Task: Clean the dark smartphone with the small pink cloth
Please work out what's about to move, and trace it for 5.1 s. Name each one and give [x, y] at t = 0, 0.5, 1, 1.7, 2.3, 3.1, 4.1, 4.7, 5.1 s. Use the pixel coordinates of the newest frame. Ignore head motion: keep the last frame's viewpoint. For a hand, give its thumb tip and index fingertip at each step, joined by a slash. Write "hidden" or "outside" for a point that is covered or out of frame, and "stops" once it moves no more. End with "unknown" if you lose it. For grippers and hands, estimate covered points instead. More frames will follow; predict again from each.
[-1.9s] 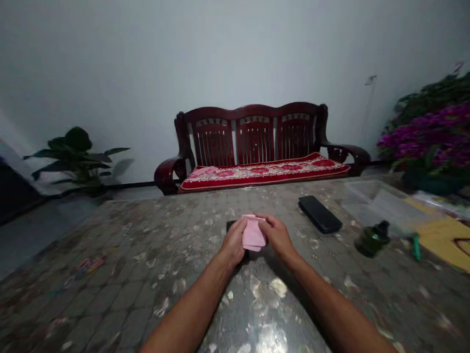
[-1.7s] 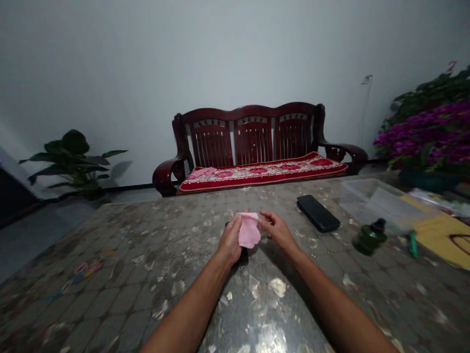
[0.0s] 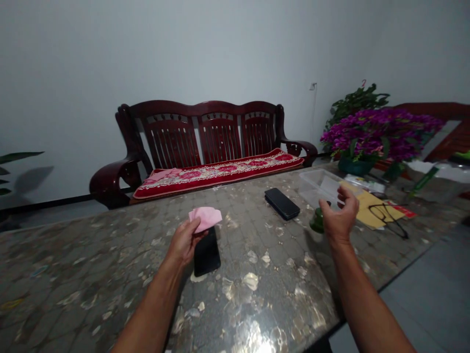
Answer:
small pink cloth: [206, 218] [219, 231] [212, 232] [210, 230] [214, 227] stops
green spray bottle: [319, 219] [319, 220] [278, 239] [267, 238] [237, 246] [237, 253] [238, 250] [240, 243] [238, 244]
left hand: [201, 218]/[201, 215] [219, 229]/[219, 219] [211, 227]/[214, 214] [208, 225]/[206, 213] [211, 219]/[210, 209] [217, 217]/[219, 210] [217, 218]/[217, 212] stops
right hand: [321, 199]/[339, 186] [312, 216]/[320, 203] [272, 239]/[271, 222] [268, 218]/[261, 222] [235, 214]/[229, 226] [228, 227]/[230, 230] [244, 229]/[238, 233] [239, 225]/[235, 222] [241, 213]/[235, 232]

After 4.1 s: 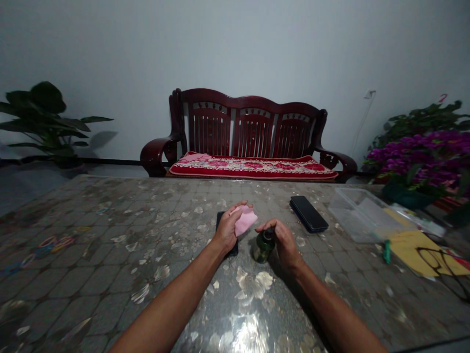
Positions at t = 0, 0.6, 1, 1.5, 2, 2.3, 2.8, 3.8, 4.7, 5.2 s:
small pink cloth: [245, 221] [244, 220] [242, 219] [242, 218] [240, 219] [241, 218] [242, 217] [240, 217] [237, 216] [234, 213]
green spray bottle: [264, 245] [264, 240] [263, 240] [269, 241] [267, 242] [266, 240] [266, 241] [272, 242] [301, 231] [354, 241]
left hand: [246, 210]/[245, 203] [244, 209]/[243, 203] [245, 209]/[243, 203] [239, 204]/[241, 201] [239, 206]/[240, 202] [239, 206]/[240, 201] [240, 206]/[241, 202] [239, 206]/[239, 201] [235, 204]/[235, 199] [229, 199]/[233, 197]
right hand: [273, 228]/[264, 229] [266, 222]/[261, 218] [271, 211]/[260, 228] [266, 214]/[260, 230] [264, 221]/[259, 234] [262, 219]/[258, 233] [263, 220]/[259, 233] [270, 219]/[265, 232] [301, 209]/[289, 221] [374, 229]/[351, 230]

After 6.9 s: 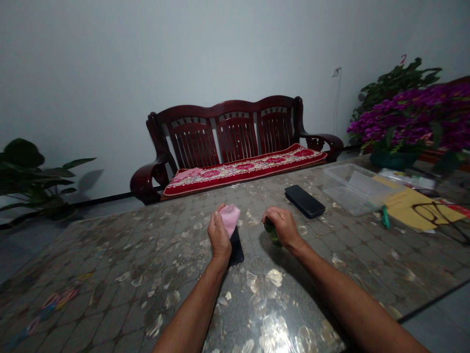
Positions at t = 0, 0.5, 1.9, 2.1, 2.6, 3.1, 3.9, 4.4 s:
small pink cloth: [230, 219] [217, 217] [235, 220] [234, 220] [233, 220] [239, 209] [226, 225] [225, 223]
green spray bottle: [272, 230] [318, 209] [343, 219] stops
left hand: [216, 212]/[224, 206] [202, 210]/[212, 205] [234, 212]/[224, 202] [235, 214]/[226, 202] [228, 217]/[223, 205] [222, 236]/[220, 214] [227, 257]/[226, 220] [226, 256]/[225, 219]
right hand: [267, 211]/[264, 224] [326, 188]/[315, 197] [262, 212]/[261, 199] [238, 219]/[238, 204] [231, 219]/[232, 218] [238, 209]/[237, 208] [231, 232]/[225, 233] [229, 228]/[225, 231]

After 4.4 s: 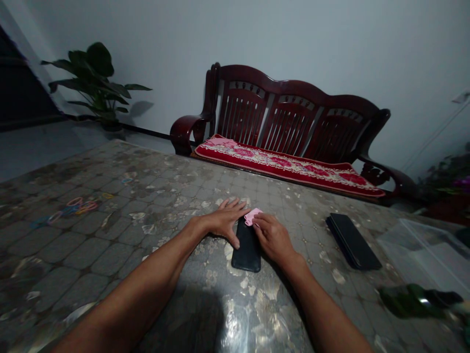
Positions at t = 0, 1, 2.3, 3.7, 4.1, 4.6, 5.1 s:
small pink cloth: [253, 217] [251, 213] [256, 223] [283, 216] [285, 214] [268, 208] [261, 214]
dark smartphone: [247, 243] [247, 243] [247, 241] [250, 235] [258, 225] [252, 232] [248, 235]
left hand: [239, 252]/[250, 210] [238, 250]/[249, 209] [239, 249]/[249, 210] [235, 243]/[247, 217] [251, 237]/[241, 220] [243, 253]/[243, 219] [245, 261]/[245, 223]
right hand: [255, 226]/[249, 225] [253, 221]/[246, 219] [261, 232]/[255, 234] [293, 209]/[284, 212] [286, 216]/[286, 210] [276, 217]/[266, 211] [266, 220]/[261, 219]

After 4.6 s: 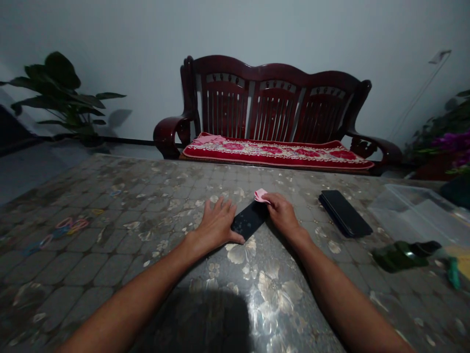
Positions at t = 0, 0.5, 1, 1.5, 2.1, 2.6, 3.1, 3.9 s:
small pink cloth: [261, 196] [255, 203] [252, 208] [252, 208] [252, 205] [253, 205] [260, 201] [253, 201]
left hand: [242, 242]/[238, 211] [245, 249]/[241, 214] [245, 248]/[244, 213] [244, 246]/[243, 213] [244, 247]/[241, 214] [243, 245]/[242, 214] [248, 234]/[245, 212] [258, 204]/[257, 197]
right hand: [269, 204]/[260, 199] [260, 208]/[256, 208] [257, 213]/[253, 211] [258, 211]/[249, 202] [259, 211]/[252, 211] [259, 211]/[251, 211] [259, 198]/[257, 198] [254, 208]/[246, 201]

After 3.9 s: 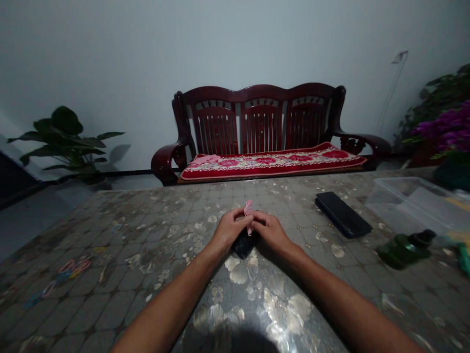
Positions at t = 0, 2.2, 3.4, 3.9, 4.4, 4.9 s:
small pink cloth: [248, 216] [258, 216] [262, 220] [261, 219] [261, 219] [255, 219]
dark smartphone: [246, 242] [246, 242] [248, 230] stops
left hand: [253, 218]/[253, 211] [253, 224]/[245, 210] [251, 246]/[246, 219] [250, 244]/[243, 216] stops
right hand: [250, 223]/[242, 217] [263, 212]/[262, 210] [265, 226]/[258, 225] [264, 225]/[255, 225] [263, 226]/[256, 225] [259, 224]/[250, 225]

